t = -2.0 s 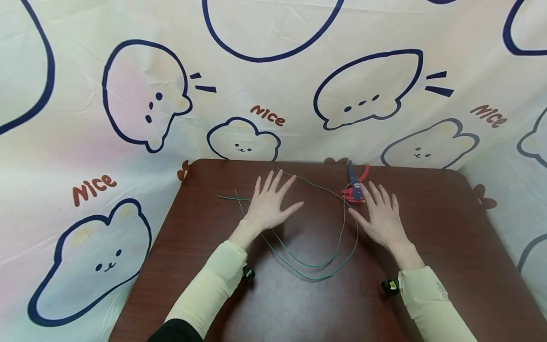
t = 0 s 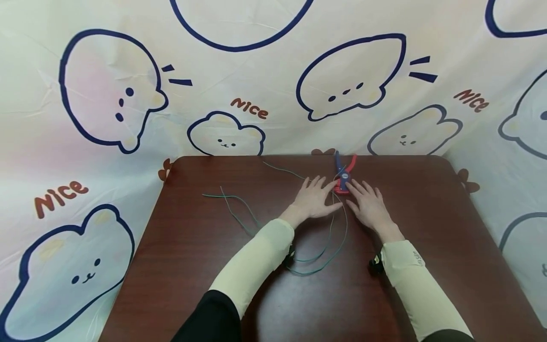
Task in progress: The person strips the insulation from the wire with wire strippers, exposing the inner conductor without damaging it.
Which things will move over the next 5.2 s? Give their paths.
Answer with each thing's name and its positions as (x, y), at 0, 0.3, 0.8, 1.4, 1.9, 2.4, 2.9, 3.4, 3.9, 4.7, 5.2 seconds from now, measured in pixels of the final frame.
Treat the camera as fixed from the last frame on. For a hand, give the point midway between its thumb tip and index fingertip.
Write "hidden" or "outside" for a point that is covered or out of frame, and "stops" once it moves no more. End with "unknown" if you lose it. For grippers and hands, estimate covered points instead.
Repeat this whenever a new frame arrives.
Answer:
red and blue wire stripper: (344, 177) (345, 177) (346, 179) (354, 190) (362, 199) (366, 205) (369, 212) (371, 219) (373, 223) (373, 228) (372, 228)
left hand: (333, 192) (335, 197) (335, 200) (341, 211) unknown
right hand: (341, 192) (341, 193) (343, 196) (347, 210) (350, 220) (351, 225) (350, 229) (349, 233) (349, 236) (349, 241) (354, 234)

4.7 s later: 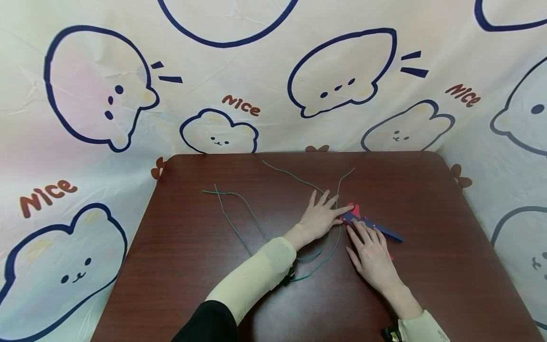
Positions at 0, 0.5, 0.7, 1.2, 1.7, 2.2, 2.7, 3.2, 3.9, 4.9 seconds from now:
green wire with a hooked bend: (299, 260) (299, 260) (299, 260) (299, 260) (299, 260) (299, 260) (294, 257) (292, 265) (265, 261) (237, 269)
curved green wire: (314, 272) (314, 272) (314, 272) (314, 272) (314, 272) (314, 272) (314, 272) (314, 272) (314, 272) (295, 279)
left hand: (343, 213) (341, 213) (337, 210) (323, 208) (317, 215) (310, 239) (299, 254) (292, 266) (257, 263) (223, 270)
right hand: (342, 238) (347, 230) (350, 229) (347, 214) (337, 192) (330, 189) (328, 192) (329, 194) (321, 199) (299, 214)

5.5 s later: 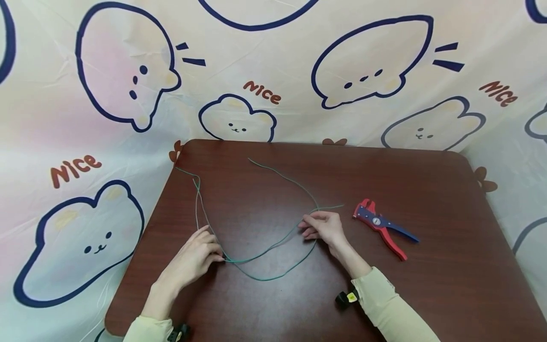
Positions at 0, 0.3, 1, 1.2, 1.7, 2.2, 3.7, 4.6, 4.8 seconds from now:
left hand: (217, 259) (214, 260) (247, 245) (268, 241) (294, 232) (305, 219) (316, 218) stops
right hand: (298, 218) (296, 223) (296, 228) (306, 228) (349, 228) (372, 225) (379, 227) stops

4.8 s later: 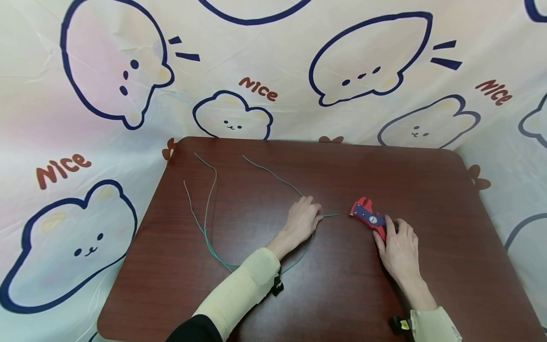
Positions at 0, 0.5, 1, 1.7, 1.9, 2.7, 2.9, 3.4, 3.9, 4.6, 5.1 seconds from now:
red and blue wire stripper: (375, 221) (374, 221) (377, 218) (380, 217) (381, 215) (387, 214) (390, 210) (397, 211) (396, 214) (392, 215) (392, 219)
right hand: (376, 225) (376, 226) (378, 226) (382, 226) (383, 223) (389, 227) (388, 224) (379, 219) (376, 220) (371, 225) (367, 230)

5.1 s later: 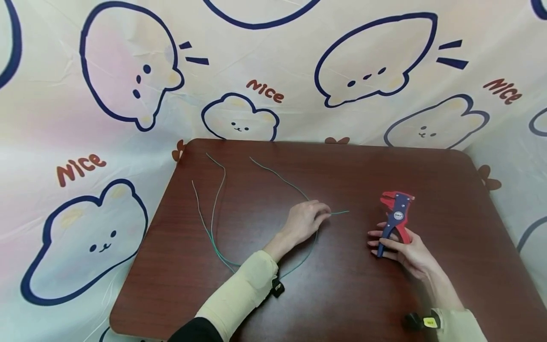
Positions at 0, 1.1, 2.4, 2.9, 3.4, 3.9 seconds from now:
red and blue wire stripper: (398, 219) (381, 224) (372, 229) stops
right hand: (374, 230) (360, 239) (353, 247) stops

